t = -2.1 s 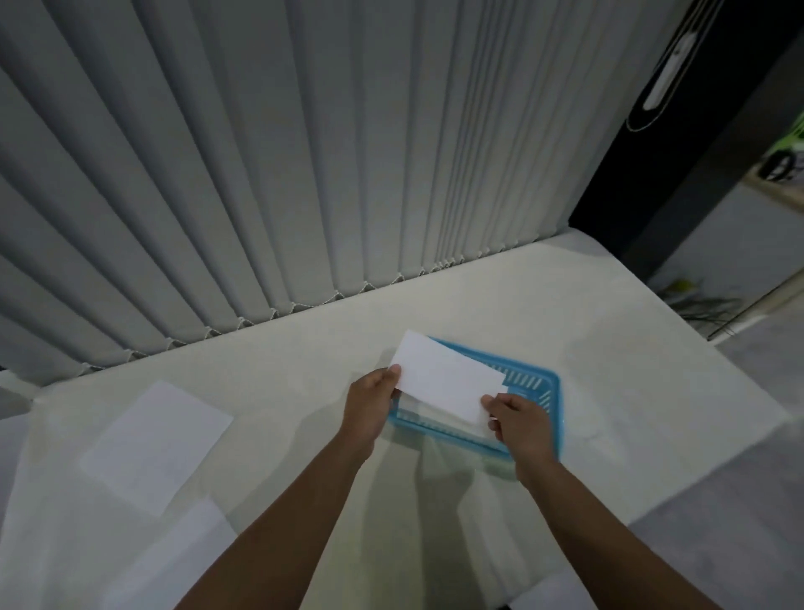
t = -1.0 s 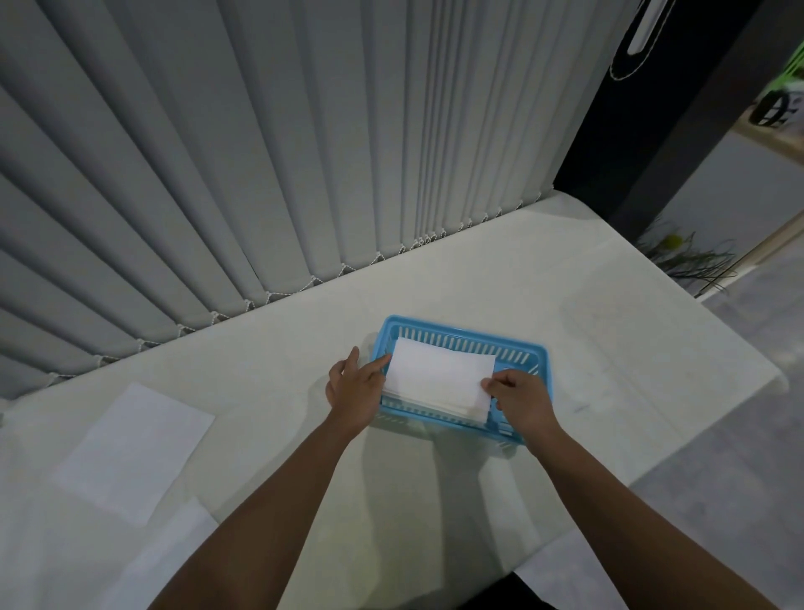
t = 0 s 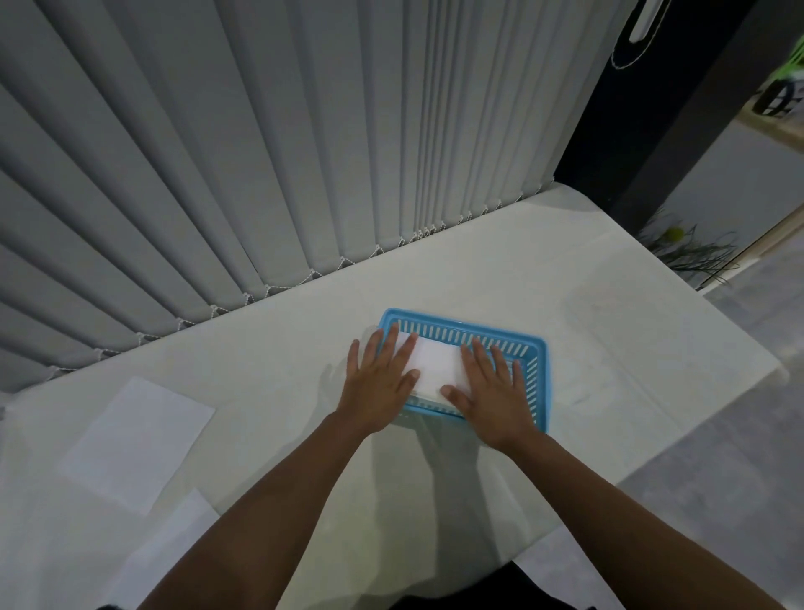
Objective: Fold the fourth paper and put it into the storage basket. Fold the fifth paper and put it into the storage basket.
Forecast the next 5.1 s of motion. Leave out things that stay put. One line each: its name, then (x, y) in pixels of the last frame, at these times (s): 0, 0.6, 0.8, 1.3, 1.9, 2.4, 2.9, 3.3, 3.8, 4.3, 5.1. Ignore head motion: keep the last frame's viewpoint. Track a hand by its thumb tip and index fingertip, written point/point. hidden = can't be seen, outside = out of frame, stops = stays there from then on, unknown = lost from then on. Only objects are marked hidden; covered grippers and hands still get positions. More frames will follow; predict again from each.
blue plastic basket: (459, 371) (459, 371) (455, 372) (428, 381) (334, 433) (314, 454) (321, 455) stops
white paper sheet: (433, 366) (433, 366) (437, 370) (407, 380) (308, 431) (297, 446) (306, 438) stops
white paper sheet: (163, 551) (163, 551) (163, 551) (163, 551) (163, 551) (163, 551) (163, 551) (163, 551) outside outside (190, 598)
left hand: (416, 365)/(408, 332) (386, 357)/(367, 327) (378, 361)/(364, 348) (348, 375)/(331, 370) (228, 427)/(239, 420) (203, 459)/(202, 440) (115, 566)/(103, 538) (115, 602)/(99, 564) (82, 593)/(82, 583) outside (144, 605)/(156, 598)
right hand: (444, 384)/(467, 344) (492, 372)/(527, 343) (509, 376)/(543, 369) (482, 377)/(507, 368) (382, 439)/(420, 417) (366, 473)/(423, 441) (192, 529)/(201, 466) (188, 532)/(158, 501) (158, 538)/(154, 544) (221, 596)/(216, 586) (240, 599)/(247, 562)

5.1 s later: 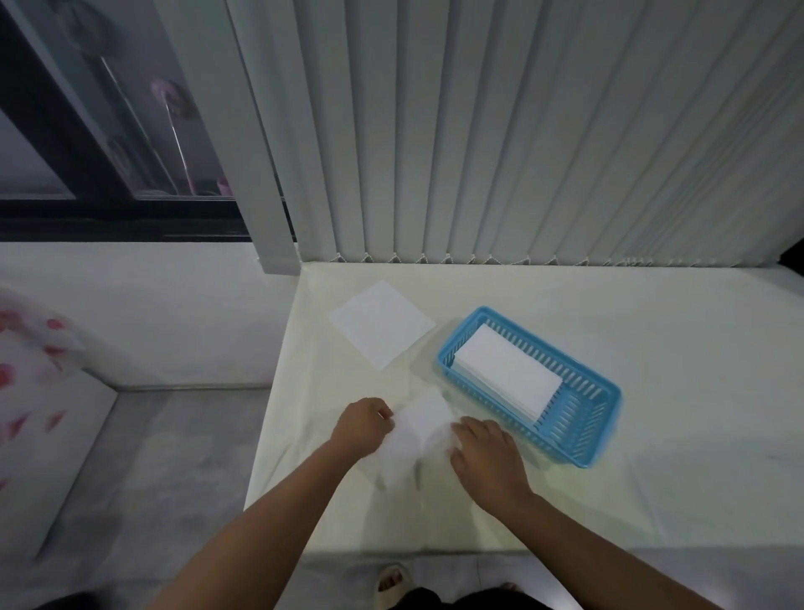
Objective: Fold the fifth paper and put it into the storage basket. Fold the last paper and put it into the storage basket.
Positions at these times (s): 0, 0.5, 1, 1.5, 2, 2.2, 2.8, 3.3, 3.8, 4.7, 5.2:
white paper sheet: (415, 431) (386, 372) (492, 349) (523, 365) (517, 367) (512, 365) (508, 366) (509, 366) (499, 362) stops
left hand: (386, 419)/(389, 421) (404, 396)/(399, 374) (440, 337)/(449, 351) (448, 328)/(450, 327) (446, 337)/(462, 329) (444, 341)/(462, 331) (447, 347)/(463, 335) (445, 345)/(462, 335) (447, 332)/(459, 319) (501, 370)/(493, 334) (422, 329)/(409, 312)
right hand: (454, 448)/(453, 431) (425, 382)/(424, 389) (513, 371)/(511, 387) (568, 392)/(566, 400) (555, 394)/(558, 402) (553, 390)/(557, 400) (546, 384)/(548, 392) (547, 387)/(549, 395) (549, 381)/(568, 391) (517, 395)/(542, 369) (488, 344)/(508, 323)

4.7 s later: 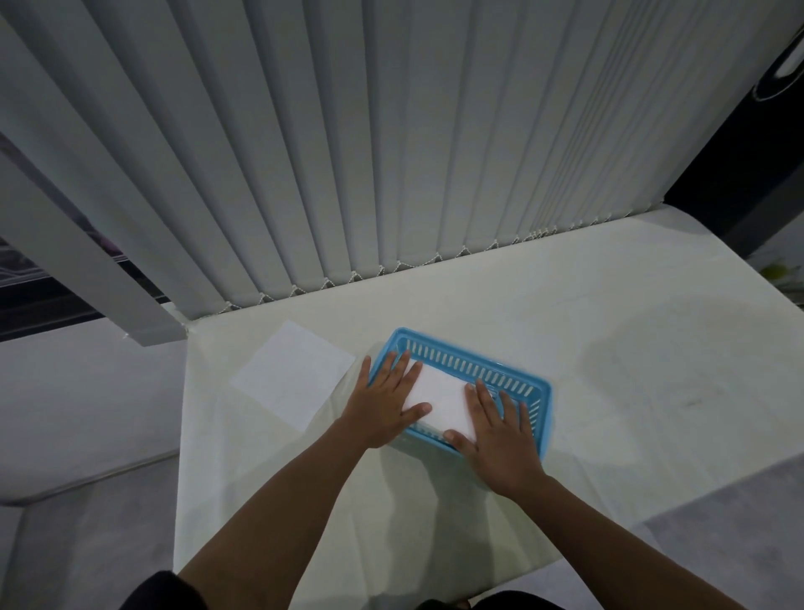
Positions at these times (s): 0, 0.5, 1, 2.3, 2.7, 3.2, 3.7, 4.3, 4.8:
white paper sheet: (293, 374) (293, 374) (293, 374) (311, 376) (310, 388) (308, 375) (299, 355) (346, 352) (418, 364)
left hand: (428, 404)/(415, 358) (336, 377)/(320, 356) (264, 380)/(241, 362) (300, 405)/(291, 379) (291, 372)/(285, 362) (288, 376)/(283, 366) (284, 357)/(289, 352) (330, 351)/(339, 348) (375, 358)/(381, 369)
right hand: (449, 428)/(472, 384) (405, 385)/(425, 347) (309, 350)/(302, 326) (338, 354)/(325, 357) (319, 369)/(308, 349) (323, 347)/(318, 334) (315, 365)/(318, 386) (352, 375)/(353, 372) (444, 388)/(447, 387)

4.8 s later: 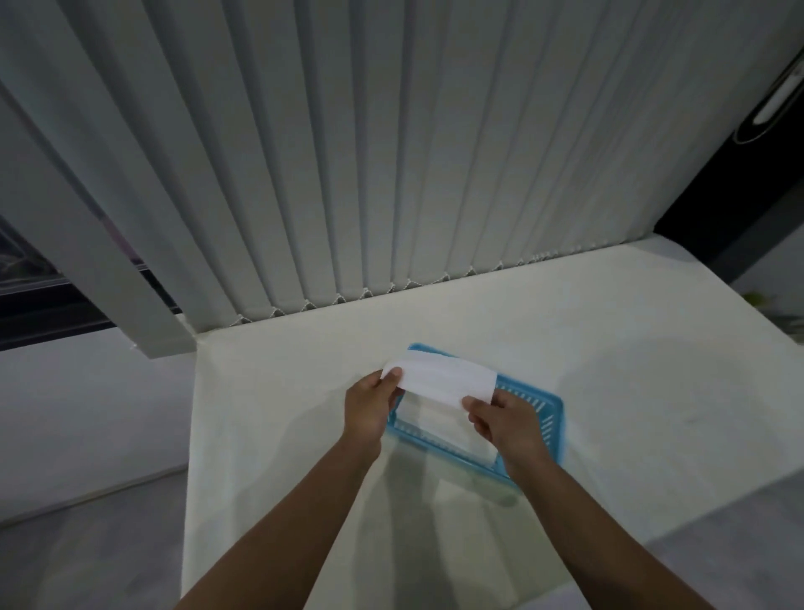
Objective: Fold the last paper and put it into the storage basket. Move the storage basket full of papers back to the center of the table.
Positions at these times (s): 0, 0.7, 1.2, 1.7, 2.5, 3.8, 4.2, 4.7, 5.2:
blue plastic basket: (474, 416) (474, 416) (474, 416) (474, 416) (474, 416) (586, 370) (611, 324) (631, 273) (621, 270)
white paper sheet: (440, 377) (458, 412) (455, 410) (453, 410) (454, 411) (583, 370) (610, 324) (632, 273) (623, 270)
left hand: (397, 371)/(404, 382) (390, 390)/(402, 382) (387, 389)/(405, 382) (393, 388)/(401, 375) (419, 400)/(409, 365) (539, 345)/(527, 350) (564, 308)/(550, 312) (600, 263)/(589, 265) (596, 263)/(599, 267)
right hand: (466, 402)/(468, 401) (513, 430)/(508, 437) (504, 428)/(500, 434) (506, 426)/(504, 431) (480, 435)/(504, 400) (654, 364)/(668, 351) (682, 309)/(687, 300) (683, 246)/(679, 250) (662, 246)/(657, 247)

